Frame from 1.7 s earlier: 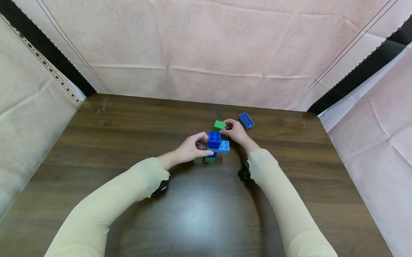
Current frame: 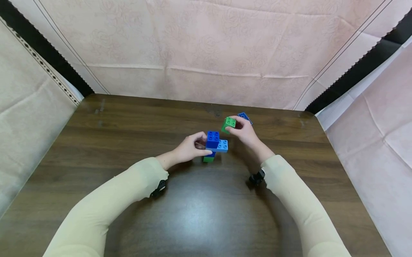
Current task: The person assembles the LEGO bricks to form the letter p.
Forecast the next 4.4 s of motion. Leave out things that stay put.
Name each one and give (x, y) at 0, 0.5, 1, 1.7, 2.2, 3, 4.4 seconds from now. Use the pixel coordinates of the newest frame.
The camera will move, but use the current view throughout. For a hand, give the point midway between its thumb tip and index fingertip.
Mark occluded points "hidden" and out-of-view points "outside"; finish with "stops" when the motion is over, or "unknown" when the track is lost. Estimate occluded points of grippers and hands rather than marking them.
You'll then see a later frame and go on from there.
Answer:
green square LEGO brick: (229, 125) (232, 130) (232, 136) (231, 140) stops
right hand: (225, 123) (228, 128) (228, 136) (226, 140) (225, 140) (225, 138) (251, 114)

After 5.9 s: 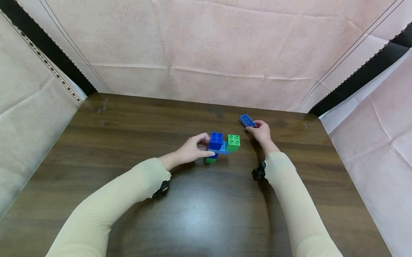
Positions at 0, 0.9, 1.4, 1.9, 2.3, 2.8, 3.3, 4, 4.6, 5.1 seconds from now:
light blue 2x4 LEGO brick: (247, 121) (250, 121) (253, 123) (253, 121) (249, 119) (247, 118) (239, 122) (224, 135) stops
right hand: (249, 125) (252, 119) (250, 117) (247, 117) (245, 119) (244, 117) (235, 122) (220, 134) (218, 136) (218, 137)

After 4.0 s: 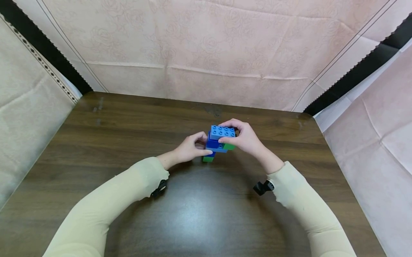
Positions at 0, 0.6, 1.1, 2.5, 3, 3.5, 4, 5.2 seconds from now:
right hand: (218, 133) (216, 135) (215, 135) (216, 132) (226, 134) (227, 134) (226, 134) (215, 135)

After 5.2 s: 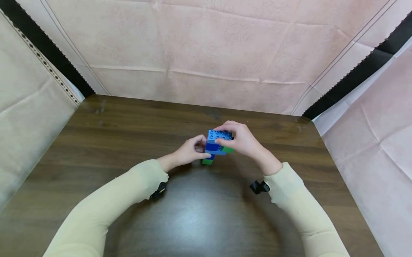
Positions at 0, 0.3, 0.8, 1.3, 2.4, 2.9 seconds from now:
green square LEGO brick: (229, 149) (229, 149) (231, 147) (234, 138) (236, 122) (231, 122)
light blue 2x4 LEGO brick: (220, 136) (220, 137) (221, 135) (224, 125) (226, 109) (222, 111)
blue and green LEGO stack: (211, 151) (211, 152) (213, 151) (217, 146) (220, 133) (217, 132)
right hand: (214, 136) (216, 137) (226, 135) (231, 124) (232, 110) (227, 113)

